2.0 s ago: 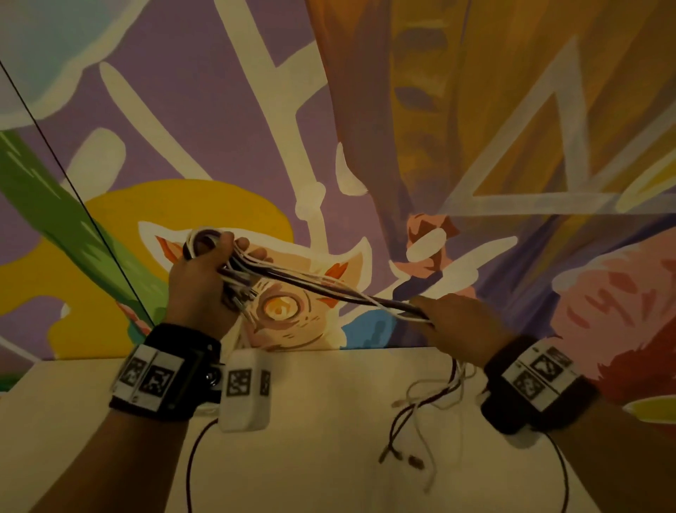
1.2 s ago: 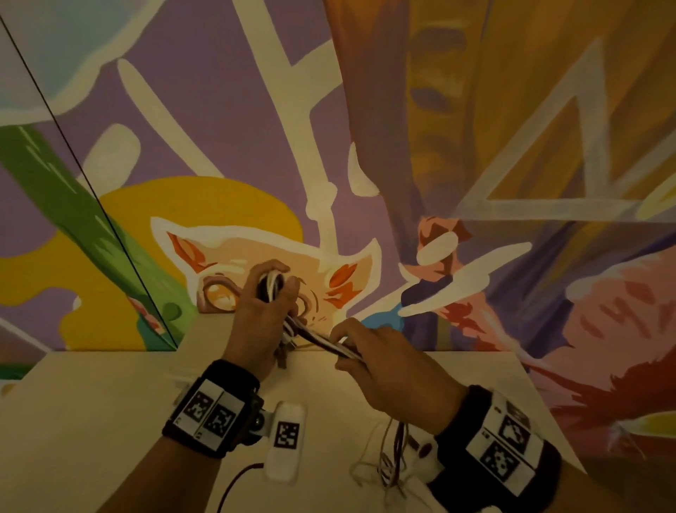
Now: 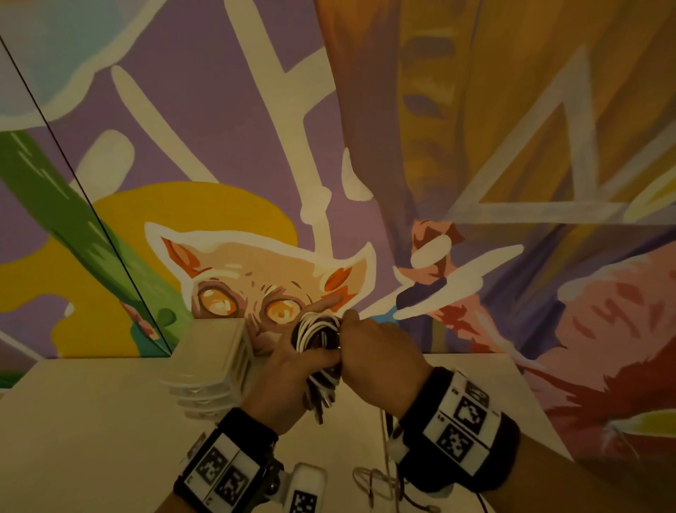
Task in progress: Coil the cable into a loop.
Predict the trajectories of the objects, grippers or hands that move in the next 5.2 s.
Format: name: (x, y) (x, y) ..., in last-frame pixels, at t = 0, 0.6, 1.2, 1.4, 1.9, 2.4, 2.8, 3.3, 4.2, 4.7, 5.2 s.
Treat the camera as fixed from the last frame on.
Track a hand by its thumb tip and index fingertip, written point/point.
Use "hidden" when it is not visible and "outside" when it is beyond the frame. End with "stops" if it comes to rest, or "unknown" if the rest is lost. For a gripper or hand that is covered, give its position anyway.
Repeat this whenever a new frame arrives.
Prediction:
bundle of black and white cables: (320, 354) (298, 349) (322, 346) (310, 341) (317, 363) (311, 355) (315, 343) (278, 294) (255, 283) (298, 294) (296, 330)
left hand: (340, 347)/(336, 301) (320, 325)/(317, 324) (332, 322)/(336, 315) (322, 319)/(325, 315) (328, 327)/(334, 321) (327, 349)/(329, 327) (342, 325)/(331, 296) (294, 274)/(283, 262) (279, 257)/(266, 246) (314, 264)/(303, 254) (314, 314)/(317, 298)
right hand: (333, 346)/(339, 331) (332, 353)/(340, 360) (356, 382)/(356, 380) (336, 385)/(342, 378) (324, 354)/(315, 348) (334, 333)/(336, 324) (338, 364)/(344, 356) (348, 347)/(351, 337) (346, 357)/(343, 341) (302, 348)/(308, 344) (333, 363)/(324, 348)

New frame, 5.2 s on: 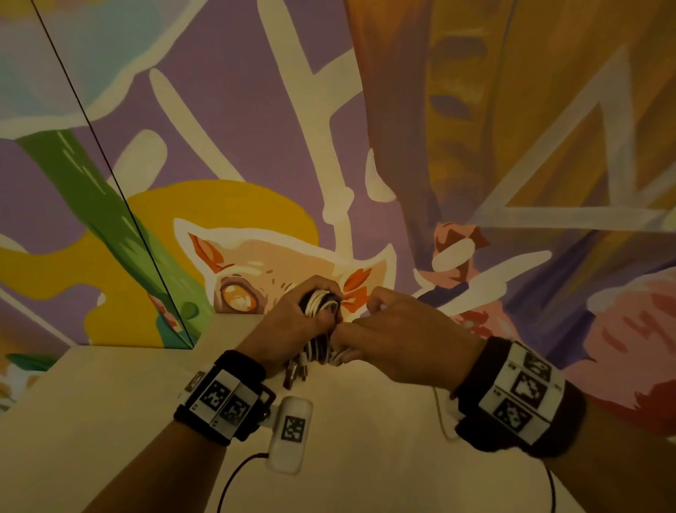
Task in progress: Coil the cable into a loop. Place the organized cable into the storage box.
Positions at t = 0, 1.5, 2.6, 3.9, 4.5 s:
bundle of black and white cables: (318, 328) (316, 324) (324, 369) (279, 367) (212, 424)
left hand: (336, 313)/(339, 297) (336, 307)/(324, 277) (328, 326)/(346, 319) (287, 342)/(287, 332) (211, 400)/(220, 404)
right hand: (354, 362)/(345, 346) (335, 340)/(329, 318) (330, 336)/(323, 334) (305, 352)/(291, 352) (234, 376)/(234, 377)

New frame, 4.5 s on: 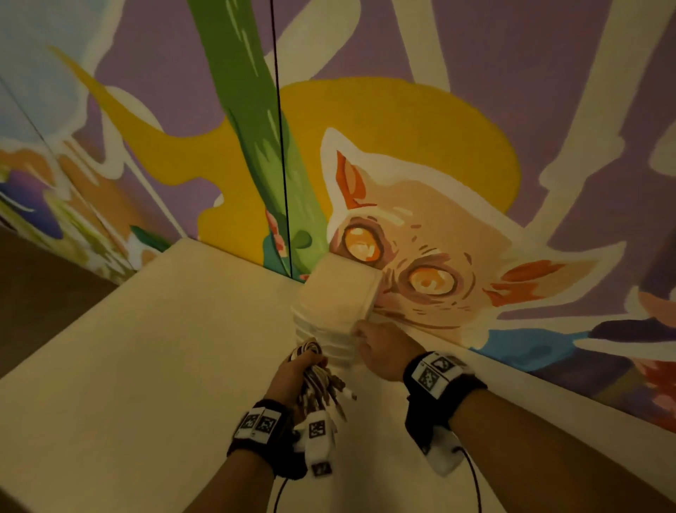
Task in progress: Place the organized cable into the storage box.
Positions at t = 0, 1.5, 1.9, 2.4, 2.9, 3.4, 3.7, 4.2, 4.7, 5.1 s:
bundle of black and white cables: (317, 381) (255, 360) (315, 345) (313, 349) (308, 353) (306, 354) (306, 350) (303, 348) (311, 339) (311, 338)
clear plastic storage box drawer: (322, 333) (322, 333) (322, 333) (322, 333) (322, 333) (322, 333) (322, 333) (322, 333) (302, 347) (304, 344)
left hand: (321, 356)/(326, 361) (267, 342)/(259, 329) (332, 353)/(317, 327) (333, 349)/(305, 320) (316, 336)/(305, 333) (294, 354)/(305, 338) (296, 359)/(308, 341) (288, 410)/(295, 360) (304, 393)/(297, 358) (307, 387)/(296, 352)
right hand: (357, 342)/(351, 340) (349, 334)/(336, 319) (347, 336)/(336, 319) (325, 334)/(339, 325) (317, 334)/(334, 321) (314, 333)/(333, 323) (313, 333)/(335, 326) (309, 336)/(335, 331) (327, 368)/(342, 360) (335, 361)/(343, 354)

